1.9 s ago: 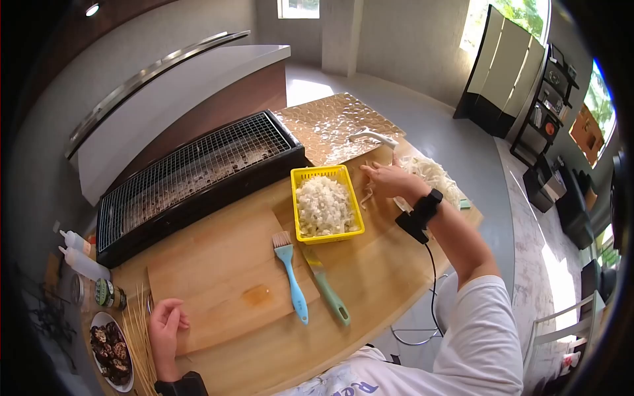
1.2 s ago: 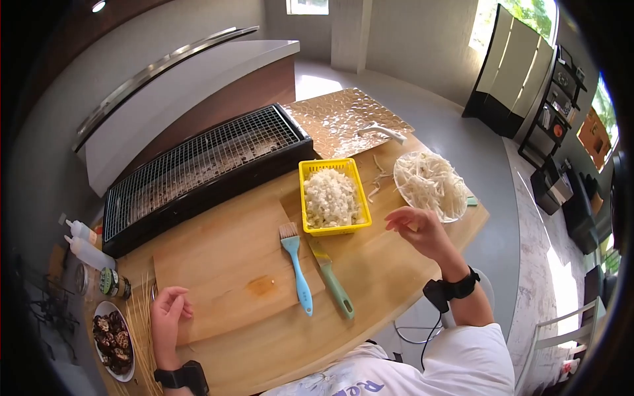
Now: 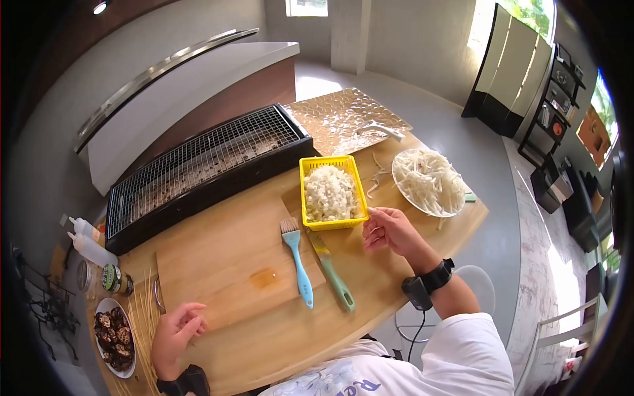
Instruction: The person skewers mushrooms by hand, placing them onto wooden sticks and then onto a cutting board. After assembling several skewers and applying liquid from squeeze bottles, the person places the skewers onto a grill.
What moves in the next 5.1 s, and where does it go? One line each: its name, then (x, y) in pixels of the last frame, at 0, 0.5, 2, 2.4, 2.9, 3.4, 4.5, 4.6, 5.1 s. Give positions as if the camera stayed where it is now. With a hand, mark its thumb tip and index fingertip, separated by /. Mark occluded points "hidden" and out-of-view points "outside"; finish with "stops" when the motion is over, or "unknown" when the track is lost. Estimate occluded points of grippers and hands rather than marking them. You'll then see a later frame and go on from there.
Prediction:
yellow basket of chopped onion: (332, 193) (333, 193) (370, 185) stops
left hand: (198, 320)/(202, 309) (199, 319)/(204, 308) (205, 325)/(206, 311) (205, 325)/(206, 311) (205, 321)/(207, 309) (204, 322)/(205, 310) (171, 366)/(136, 350) (174, 359)/(139, 343) (161, 367)/(131, 355)
right hand: (371, 208)/(369, 225) (366, 208)/(366, 221) (410, 191)/(408, 203) (388, 213)/(394, 220) (288, 300)/(274, 280) (292, 277)/(278, 272) (292, 274)/(282, 275) stops

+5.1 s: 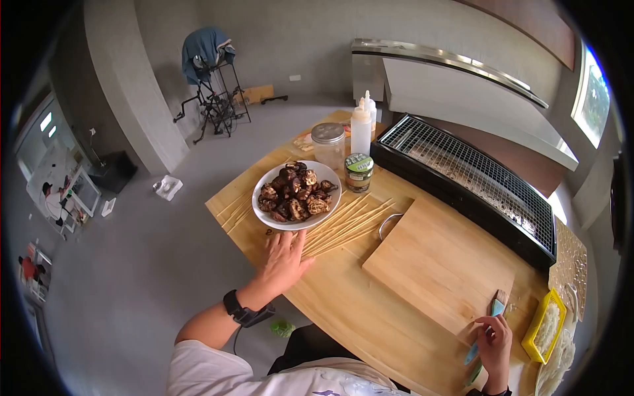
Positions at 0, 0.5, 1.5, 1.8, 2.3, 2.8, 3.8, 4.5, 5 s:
bunch of wooden skewers: (331, 230) (341, 231) (334, 232) (330, 243) (306, 180) (289, 192) (311, 223) (338, 213) (340, 234)
left hand: (312, 259)/(305, 225) (311, 249)/(312, 245) (297, 250)/(297, 250) (288, 274)/(283, 268) (325, 228)/(327, 229) (312, 214)/(317, 211) (337, 237)/(334, 241) (350, 236)/(345, 244) (328, 253)/(322, 238)

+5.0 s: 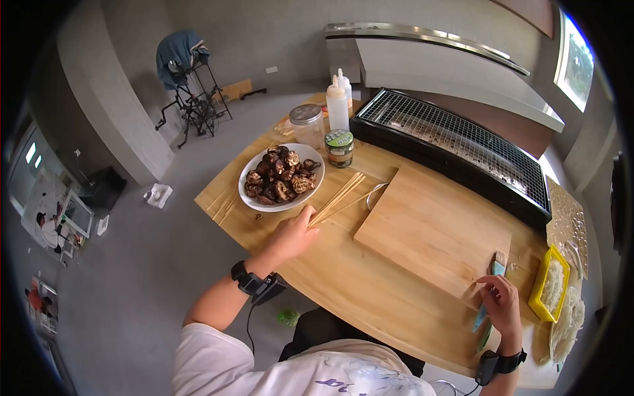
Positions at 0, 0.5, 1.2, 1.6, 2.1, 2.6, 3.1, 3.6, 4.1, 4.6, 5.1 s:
blue basting brush: (492, 282) (492, 282) (492, 282) (492, 282) (492, 282) (489, 287) (490, 287) (490, 286) (498, 291) (494, 300) (494, 300)
green-handled knife: (485, 334) (485, 334) (485, 334) (485, 334) (485, 334) (485, 334) (485, 334) (485, 334) (485, 334) (508, 308) (510, 306)
left hand: (318, 229)/(311, 216) (314, 224)/(304, 211) (312, 256)/(309, 243) (317, 251)/(310, 260) (355, 220)/(361, 207) (398, 193)/(399, 182) (396, 207)/(403, 191) (397, 216)/(409, 194) (402, 222)/(413, 202) (398, 224)/(409, 210) (399, 224)/(411, 208)
right hand: (487, 291)/(484, 283) (485, 295)/(483, 286) (492, 296)/(487, 283) (492, 291)/(491, 282) (496, 285)/(494, 280) (500, 280)/(505, 280) (496, 279)/(504, 274) (491, 282)/(503, 272) (497, 290)/(506, 284) (507, 305)/(514, 301) (508, 315)/(517, 317)

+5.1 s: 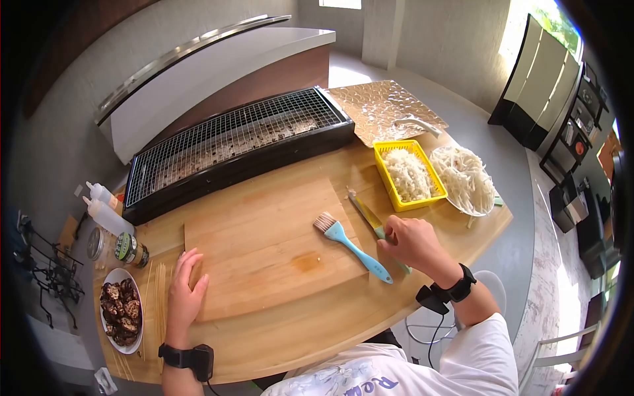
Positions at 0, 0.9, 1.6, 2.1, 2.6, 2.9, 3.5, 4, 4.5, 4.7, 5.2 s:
blue basting brush: (353, 247) (353, 247) (353, 247) (354, 247) (353, 240) (343, 244) (376, 220) (343, 263) stops
single wooden skewer: hidden hidden hidden hidden hidden hidden hidden hidden (134, 323) (153, 307) (148, 308)
left hand: (204, 279)/(200, 258) (205, 283)/(202, 262) (204, 283)/(202, 263) (205, 283)/(202, 263) (207, 283)/(200, 262) (207, 282)/(202, 261) (176, 289)/(171, 274) (170, 351)/(162, 351) (154, 364)/(154, 370) (189, 362)/(187, 359) (114, 351)/(107, 344)
right hand: (382, 244)/(394, 236) (418, 202)/(423, 211) (428, 194)/(420, 205) (380, 282)/(389, 268) (400, 259)/(393, 254) (380, 273)/(373, 256) (398, 239)/(391, 230) (344, 280)/(337, 264) (191, 363)/(181, 352) (175, 355)/(175, 350) (182, 327)/(196, 346)

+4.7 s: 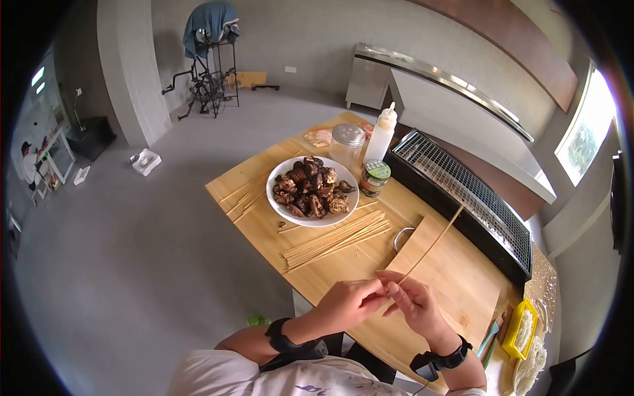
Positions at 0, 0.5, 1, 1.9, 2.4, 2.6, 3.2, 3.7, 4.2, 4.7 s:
single wooden skewer: (428, 249) (407, 240) (374, 263) (359, 274) (355, 277) (356, 279) (354, 281) (354, 284) (355, 274) (362, 270)
brown shiitake mushroom: hidden (289, 193) (293, 186) (336, 233) (335, 241) (336, 244) (333, 246) (331, 248) (359, 270) (367, 276)
left hand: (388, 299)/(383, 294) (289, 203)/(292, 192) (288, 192)/(294, 180) (328, 238)/(327, 226) (322, 233)/(328, 224) (322, 239)/(330, 232) (318, 242)/(328, 233) (324, 251)/(326, 240) (360, 278)/(353, 245) (300, 214)/(299, 208)
right hand: (390, 285)/(379, 279) (420, 278)/(397, 294) (393, 296)/(371, 301) (389, 311)/(372, 308) (381, 309)/(373, 308) (381, 310)/(373, 308) (381, 310)/(373, 311) (379, 312)/(368, 319) (382, 310)/(373, 310) (384, 303)/(374, 311)

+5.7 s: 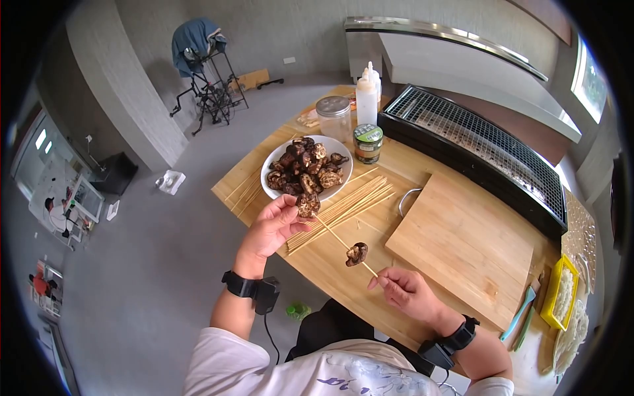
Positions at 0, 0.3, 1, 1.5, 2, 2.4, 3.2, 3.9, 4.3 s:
single wooden skewer: (348, 247) (348, 247) (348, 250) (347, 250) (349, 249) (350, 249) (359, 237) stops
brown shiitake mushroom: (357, 254) (356, 253) (355, 254) (355, 255) (356, 254) (357, 253) (365, 243) (360, 249) (360, 243)
brown shiitake mushroom: (308, 205) (314, 211) (319, 215) (315, 214) (330, 229) (345, 238) (355, 226) (350, 231) (349, 224)
left hand: (294, 207)/(299, 202) (300, 211)/(305, 206) (305, 216)/(310, 211) (311, 225)/(306, 217) (325, 241)/(321, 226) (334, 248)/(332, 236) (358, 257)/(361, 252) (349, 239)/(367, 240) (350, 231)/(364, 235)

